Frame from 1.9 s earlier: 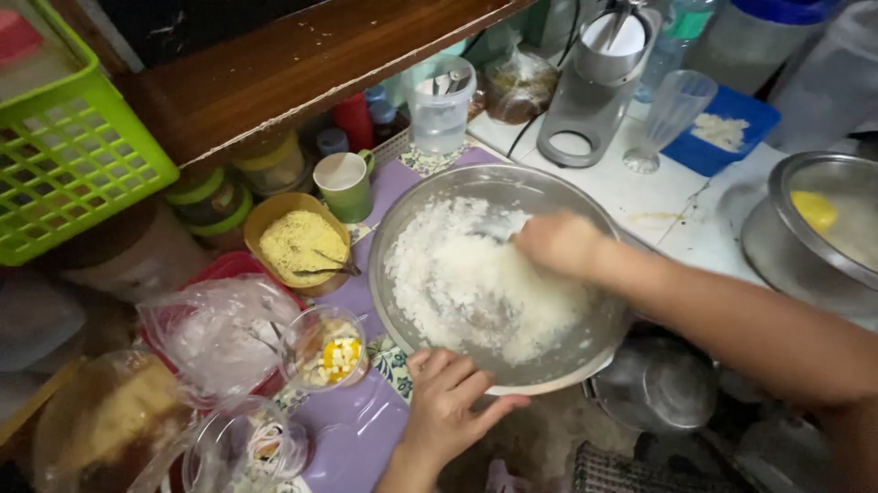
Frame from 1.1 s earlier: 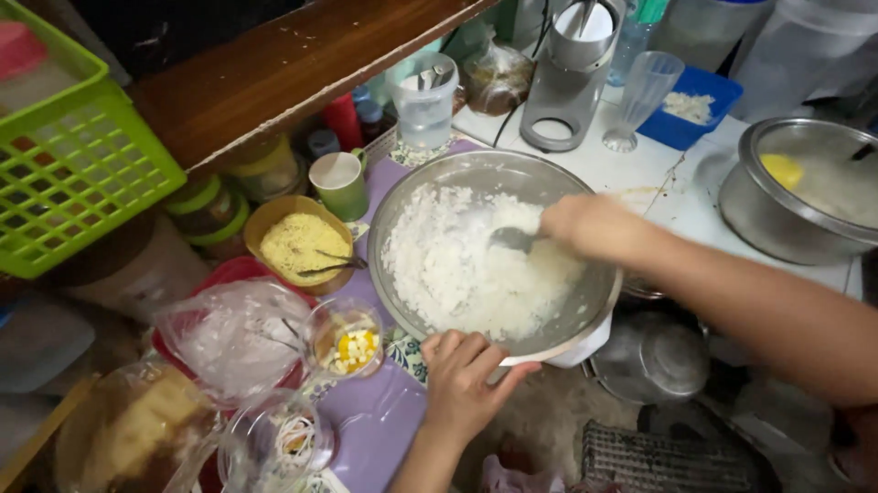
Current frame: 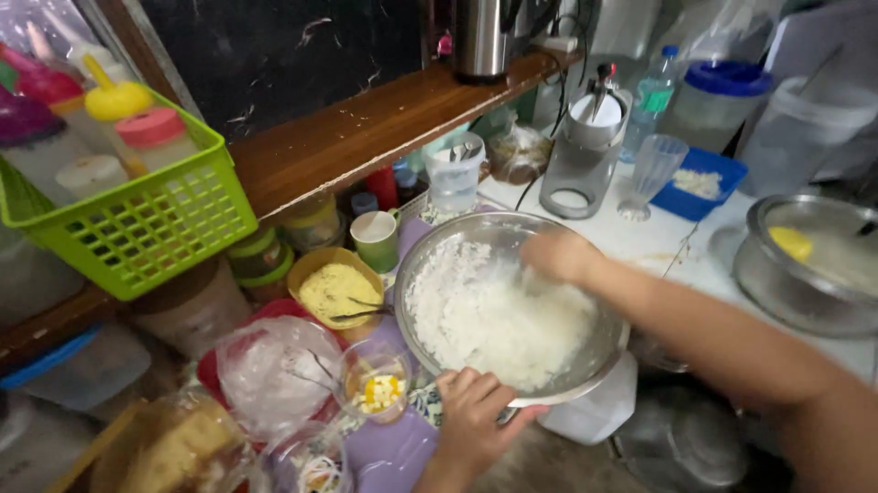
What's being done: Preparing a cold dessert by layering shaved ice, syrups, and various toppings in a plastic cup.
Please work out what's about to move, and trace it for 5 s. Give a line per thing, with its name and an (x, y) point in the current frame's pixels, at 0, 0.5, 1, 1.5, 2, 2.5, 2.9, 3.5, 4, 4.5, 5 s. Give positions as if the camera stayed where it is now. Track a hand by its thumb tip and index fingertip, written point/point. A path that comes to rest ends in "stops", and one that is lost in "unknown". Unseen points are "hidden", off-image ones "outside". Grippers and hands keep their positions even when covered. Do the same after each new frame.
large stainless steel mixing bowl: (510, 308) (504, 298) (511, 303) (494, 290) (490, 295) (502, 289) (512, 288) (515, 291) (505, 279) stops
metal spoon: (535, 271) (539, 263) (558, 248) (560, 245) (526, 266) (504, 252) (486, 250) (473, 259) (471, 270) (484, 260) (466, 243)
left hand: (540, 405)/(511, 399) (536, 402)/(509, 394) (534, 404)/(506, 394) (526, 398)/(498, 390) (527, 397)/(496, 394) (525, 383)/(490, 380) (528, 378)/(490, 370) (525, 386)/(482, 376) (521, 383)/(479, 368) stops
right hand: (540, 260)/(542, 257) (553, 252)/(552, 250) (568, 236)/(562, 235) (573, 248)/(569, 246) (533, 266)/(538, 267) (512, 261)/(504, 251) (494, 266)/(479, 254) (479, 257)/(475, 252) (488, 253)/(480, 248) (493, 257)/(486, 254) (475, 253)/(465, 250)

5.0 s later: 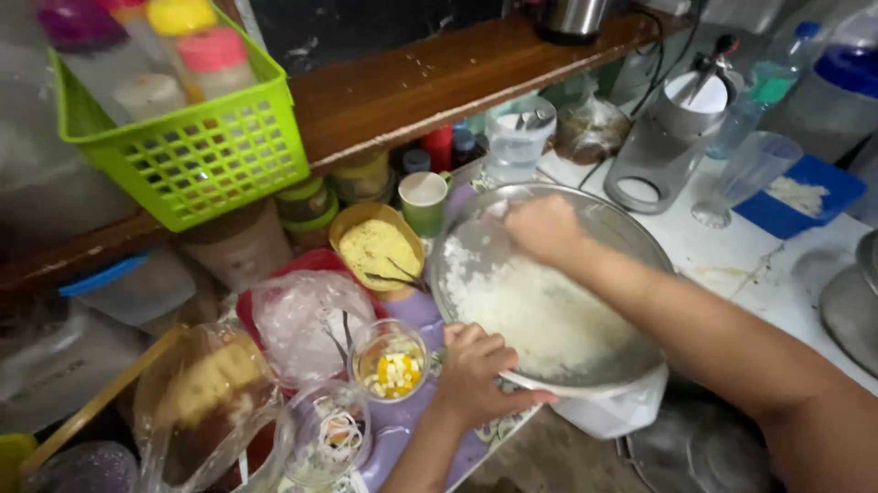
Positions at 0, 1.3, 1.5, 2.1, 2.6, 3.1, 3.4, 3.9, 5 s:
large stainless steel mixing bowl: (551, 289) (547, 287) (551, 290) (551, 282) (567, 288) (577, 304) (574, 305) (576, 312) (564, 303)
metal spoon: (508, 230) (530, 232) (514, 236) (548, 220) (594, 199) (524, 237) (541, 195) (525, 238) (517, 270)
left hand: (549, 400)/(504, 376) (564, 400)/(514, 382) (567, 407)/(518, 386) (597, 408)/(560, 385) (587, 402)/(581, 375) (563, 416)/(548, 395) (560, 416)/(540, 399) (560, 423)/(539, 404) (542, 408)/(522, 390)
right hand: (516, 243)/(505, 238) (534, 242)/(533, 239) (532, 232)/(522, 221) (556, 241)/(545, 235) (574, 210)/(559, 204) (544, 235)/(545, 233) (549, 215)/(548, 217) (534, 239)/(537, 236) (526, 260)/(534, 261)

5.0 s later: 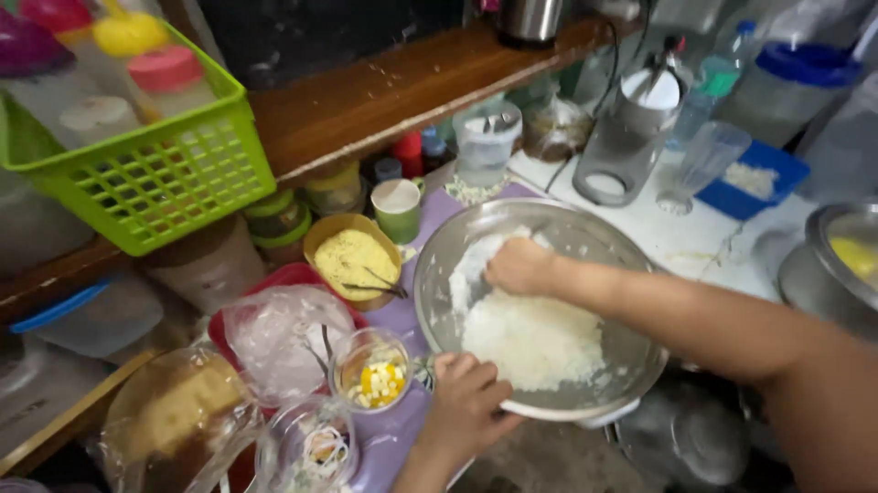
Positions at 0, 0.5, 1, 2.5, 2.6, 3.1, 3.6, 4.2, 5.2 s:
large stainless steel mixing bowl: (539, 308) (532, 299) (541, 317) (525, 299) (531, 304) (545, 309) (542, 307) (521, 307) (548, 293)
metal spoon: (494, 277) (505, 237) (521, 214) (498, 230) (506, 214) (505, 197) (502, 223) (501, 253) (513, 213)
left hand: (524, 414)/(503, 398) (519, 420)/(497, 402) (533, 428)/(514, 410) (533, 416)/(510, 400) (534, 417)/(510, 403) (538, 419)/(516, 404) (538, 419)/(515, 407) (530, 415)/(503, 400) (519, 389)/(511, 383)
right hand: (502, 266)/(511, 266) (521, 254)/(529, 252) (524, 220)/(529, 222) (514, 231)/(521, 234) (511, 215)/(517, 217) (502, 218)/(508, 220) (519, 237)/(524, 239) (499, 259)/(505, 260) (512, 226)/(517, 227)

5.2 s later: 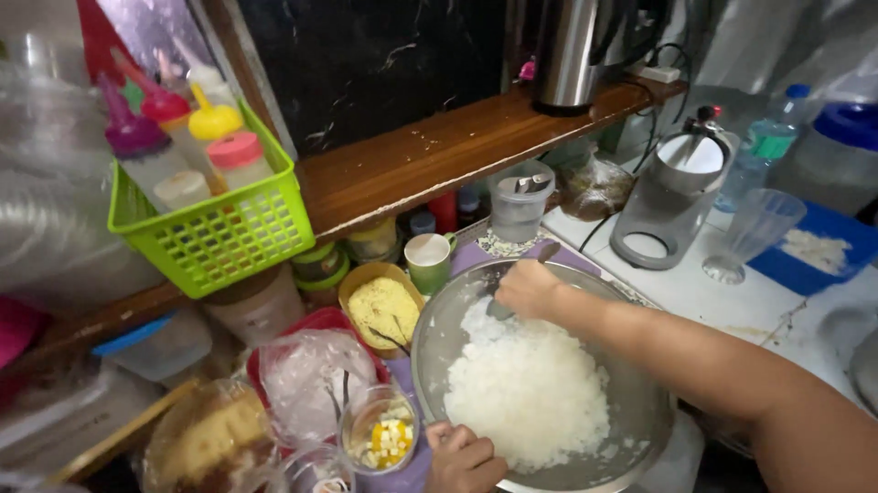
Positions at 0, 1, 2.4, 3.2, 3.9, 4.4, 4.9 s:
large stainless steel mixing bowl: (542, 375) (525, 344) (506, 395) (498, 393) (502, 393) (492, 396) (494, 394)
metal spoon: (519, 285) (522, 317) (529, 303) (509, 327) (525, 286) (531, 310) (520, 307)
left hand: (503, 478)/(494, 471) (507, 447)/(499, 449) outside outside outside outside outside
right hand: (517, 298)/(523, 299) (517, 302)/(524, 304) (531, 315)/(537, 315) (516, 326)/(519, 323) (521, 289)/(529, 294) (512, 317)/(519, 322) (520, 306)/(524, 306)

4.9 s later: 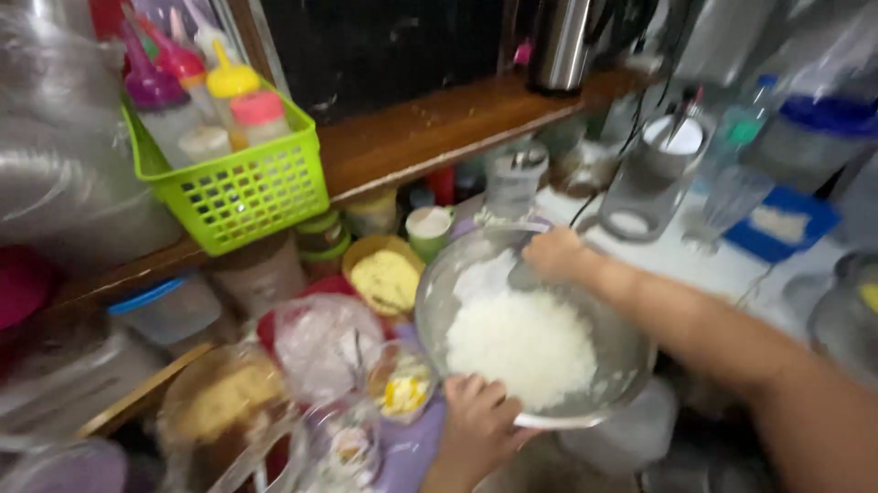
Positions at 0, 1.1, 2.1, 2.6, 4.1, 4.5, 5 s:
metal spoon: (540, 260) (527, 260) (511, 271) (545, 242) (553, 293) (520, 295) (534, 276)
right hand: (541, 260)/(544, 260) (527, 259)/(533, 260) (502, 270)/(506, 271) (540, 253)/(543, 253) (534, 300)/(536, 293) (509, 303)/(512, 302) (515, 292)/(519, 291)

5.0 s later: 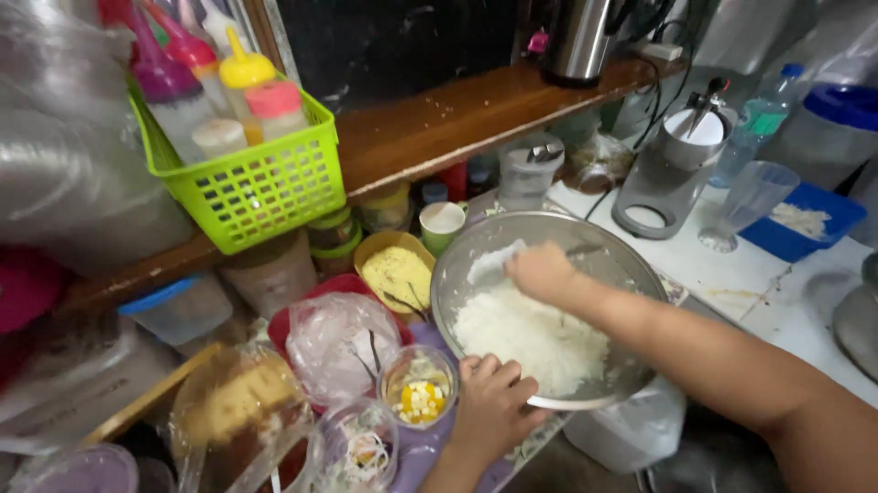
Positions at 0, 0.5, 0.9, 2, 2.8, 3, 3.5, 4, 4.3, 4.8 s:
large stainless steel mixing bowl: (549, 310) (544, 303) (546, 304) (566, 304) (530, 317) stops
metal spoon: (540, 266) (580, 276) (597, 291) (640, 351) (599, 387) stops
squeeze bottle with purple cap: (180, 110) (180, 110) (180, 110) (180, 110) (180, 110) (180, 110) (180, 110) (136, 51) (181, 94) hidden
left hand: (547, 414)/(527, 396) (552, 413)/(527, 394) (553, 411)/(532, 392) (567, 417)/(552, 373) outside outside (262, 469)/(241, 455) (152, 37)/outside (209, 84)/(129, 39) unknown
right hand: (519, 283)/(523, 282) (560, 278)/(562, 274) (583, 300)/(582, 293) (594, 323)/(590, 313) (588, 335)/(571, 308) (624, 297)/(634, 296) (559, 428)/(565, 397) (487, 438)/(483, 414) (545, 415)/(541, 389) (488, 476)/(477, 439)

